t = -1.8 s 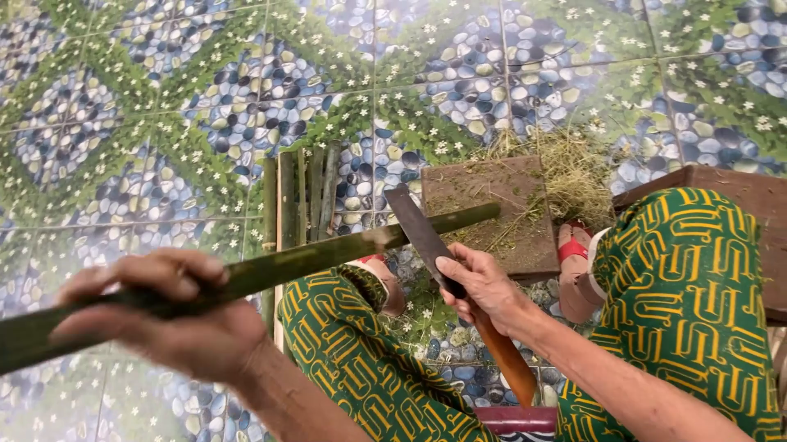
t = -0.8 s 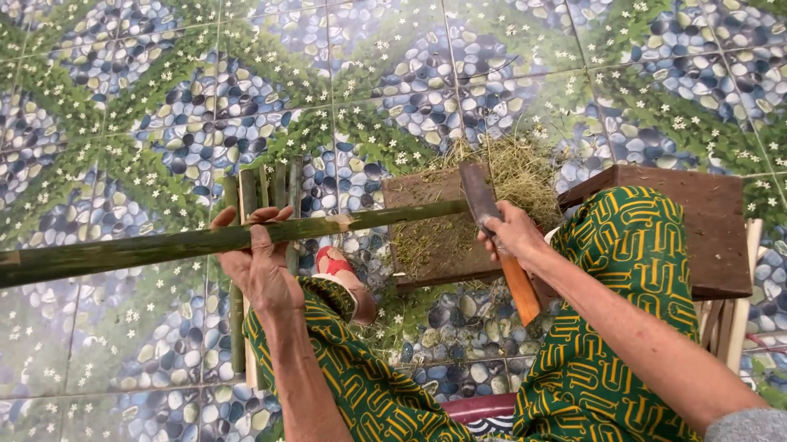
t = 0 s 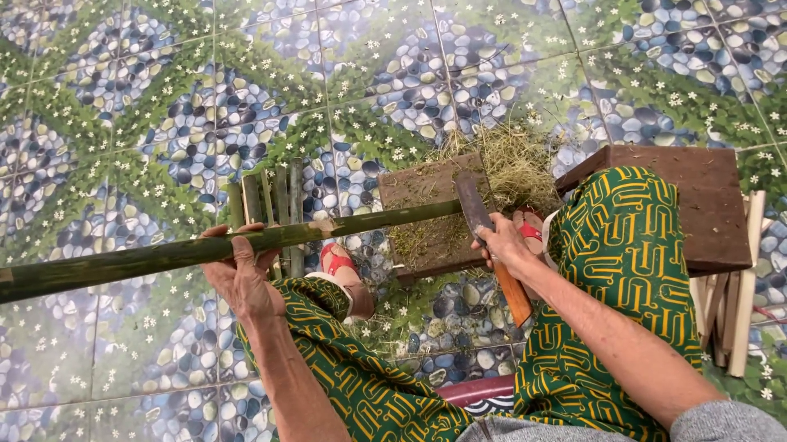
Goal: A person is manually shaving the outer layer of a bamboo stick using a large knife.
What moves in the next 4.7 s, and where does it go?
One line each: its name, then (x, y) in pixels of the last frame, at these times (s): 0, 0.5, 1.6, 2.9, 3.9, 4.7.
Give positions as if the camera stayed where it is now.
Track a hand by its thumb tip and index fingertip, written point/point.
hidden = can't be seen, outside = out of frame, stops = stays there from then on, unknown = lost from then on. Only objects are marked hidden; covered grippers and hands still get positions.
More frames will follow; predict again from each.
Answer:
long green bamboo strip: (234, 246) (236, 246) (231, 246) (246, 238) (246, 236) (237, 238)
large knife with wooden handle: (491, 246) (487, 242) (472, 246) (483, 254) (458, 258) (417, 268)
left hand: (235, 234)/(221, 232) (232, 235)/(219, 235) (196, 244)/(190, 244) (221, 234)/(213, 233) (226, 229)/(220, 229) (226, 229)/(218, 229)
right hand: (480, 230)/(480, 227) (476, 227)/(475, 224) (462, 246)/(456, 239) (471, 230)/(470, 237) (443, 234)/(446, 242) (403, 241)/(408, 251)

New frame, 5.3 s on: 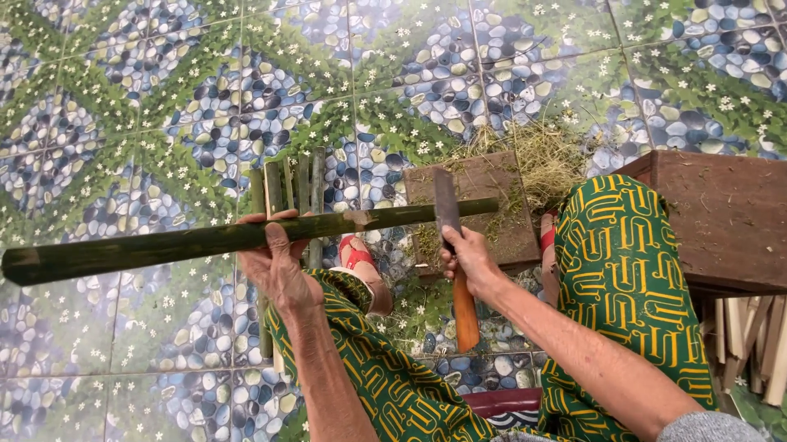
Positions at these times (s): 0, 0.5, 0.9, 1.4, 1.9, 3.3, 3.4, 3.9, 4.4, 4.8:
large knife with wooden handle: (456, 257) (450, 254) (447, 257) (451, 253) (446, 253) (484, 239) (498, 239) (497, 241) (468, 250) (497, 244)
left hand: (265, 222)/(258, 221) (275, 220)/(267, 218) (270, 222)/(264, 220) (266, 223)/(260, 222) (269, 224)/(261, 222) (289, 223)/(266, 218) (290, 224)/(267, 218) (289, 223)/(270, 216) (291, 222)/(268, 213) (280, 221)/(261, 223)
right hand: (444, 228)/(444, 239) (437, 225)/(439, 236) (434, 228)/(437, 239) (440, 224)/(441, 233) (437, 224)/(436, 234) (476, 215)/(473, 224) (491, 216)/(487, 224) (490, 217)/(487, 227) (453, 224)/(455, 236) (491, 220)/(487, 229)

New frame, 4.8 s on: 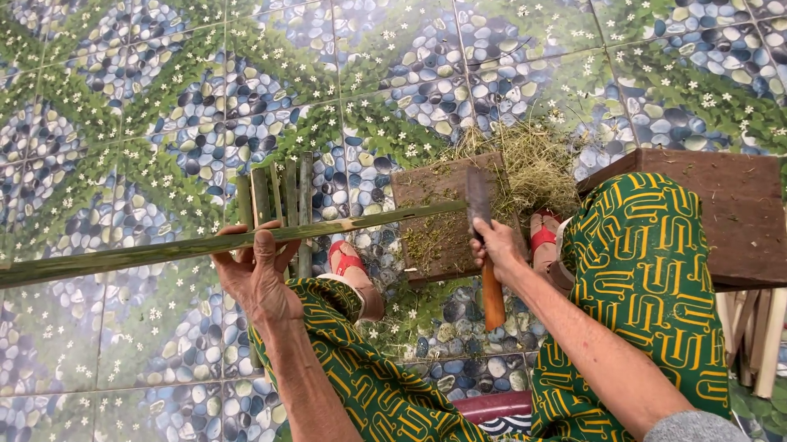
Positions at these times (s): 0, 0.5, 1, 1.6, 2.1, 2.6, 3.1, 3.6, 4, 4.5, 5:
long green bamboo strip: (246, 239) (241, 244) (240, 241) (258, 239) stops
large knife with wooden handle: (484, 246) (491, 245) (438, 265) (466, 269) (459, 271) (451, 268) stops
left hand: (259, 229)/(239, 232) (256, 226)/(236, 235) (255, 225)/(236, 232) (269, 230)/(253, 225) (276, 234)/(254, 225) stops
right hand: (478, 221)/(474, 230) (485, 222)/(481, 231) (420, 239)/(422, 253) (454, 245)/(454, 251) (449, 247)/(446, 252) (438, 246)/(435, 255) (450, 238)/(447, 244) (445, 242)/(442, 248) stops

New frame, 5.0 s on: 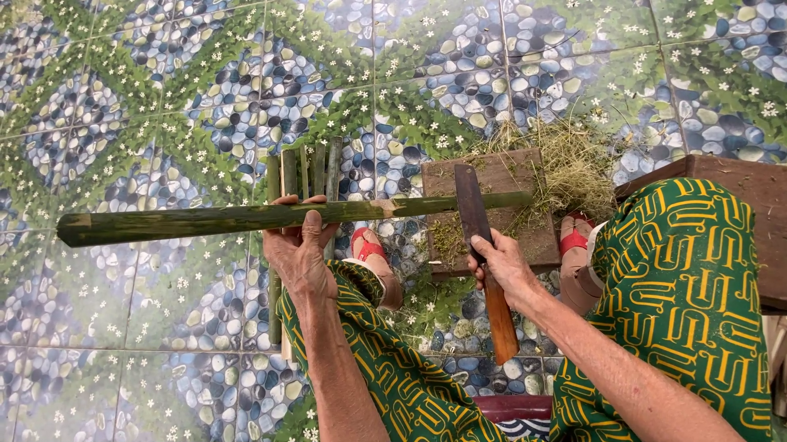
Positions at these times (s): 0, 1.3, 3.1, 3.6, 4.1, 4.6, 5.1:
long green bamboo strip: (295, 215) (303, 212) (302, 215) (285, 222) (205, 280) (261, 251) (279, 262)
large knife with wooden handle: (484, 260) (487, 258) hidden (492, 228) (472, 240) (507, 251) (525, 252)
left hand: (312, 210)/(291, 202) (318, 207)/(290, 200) (322, 204)/(306, 201) (296, 211)/(272, 207) (205, 255)/(184, 259) (225, 240)/(249, 235) (216, 252)/(262, 257)

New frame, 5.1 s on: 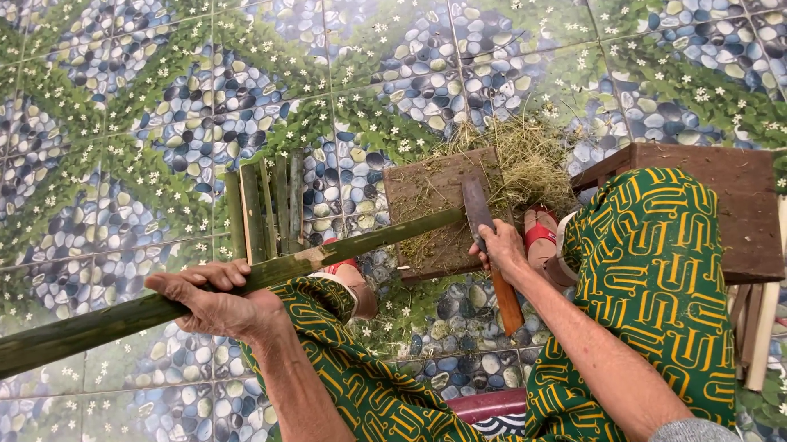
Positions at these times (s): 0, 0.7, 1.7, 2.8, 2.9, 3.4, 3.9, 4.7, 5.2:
large knife with wooden handle: (491, 250) (499, 255) (485, 261) (465, 265) (467, 264) (438, 287) (448, 276) (448, 275) (457, 272)
left hand: (154, 280)/(208, 281) (164, 263)/(198, 271) (168, 276)/(188, 273) (168, 278)/(191, 272) (169, 278)/(191, 272) (169, 277)/(192, 272) (167, 277)/(191, 273) (165, 279)/(193, 272) (157, 283)/(193, 273)
right hand: (482, 228)/(480, 234) (486, 237)/(487, 236) (475, 235)/(471, 237) (453, 238)/(451, 248) (459, 237)/(456, 245) (422, 256)/(424, 267) (435, 246)/(434, 258) (433, 246)/(432, 256) (442, 244)/(440, 253)

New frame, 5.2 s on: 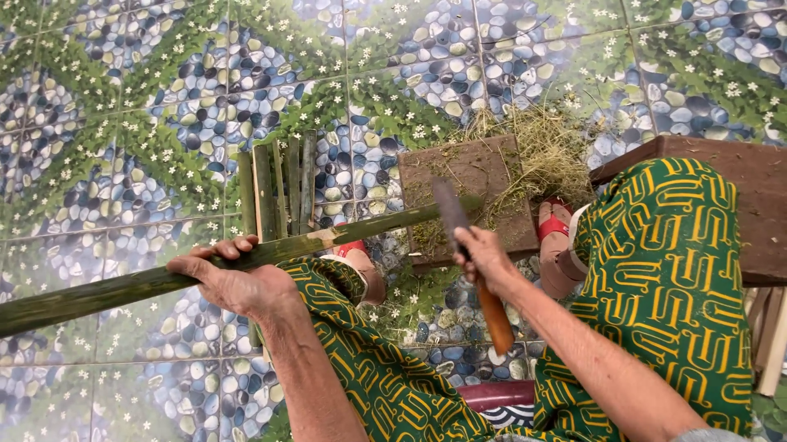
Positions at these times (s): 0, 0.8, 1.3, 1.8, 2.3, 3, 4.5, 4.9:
long green bamboo strip: (243, 258) (247, 259) (247, 260) (246, 258) (245, 260) (247, 261) (223, 254) (240, 258)
large knife with wooden handle: (471, 263) (475, 263) (492, 256) (471, 269) (484, 259) (484, 262) (503, 263) (520, 254)
left hand: (173, 262)/(208, 253) (172, 258)/(220, 258) (173, 257)/(219, 257) (172, 257)/(215, 257) (171, 259)/(214, 259) (174, 256)/(216, 257) (171, 246)/(221, 234) (169, 258)/(224, 250)
right hand: (456, 233)/(455, 242) (462, 231)/(460, 243) (481, 228)/(479, 237) (459, 235)/(458, 246) (475, 229)/(473, 237) (474, 230)/(473, 239) (481, 225)/(479, 228) (506, 224)/(505, 228)

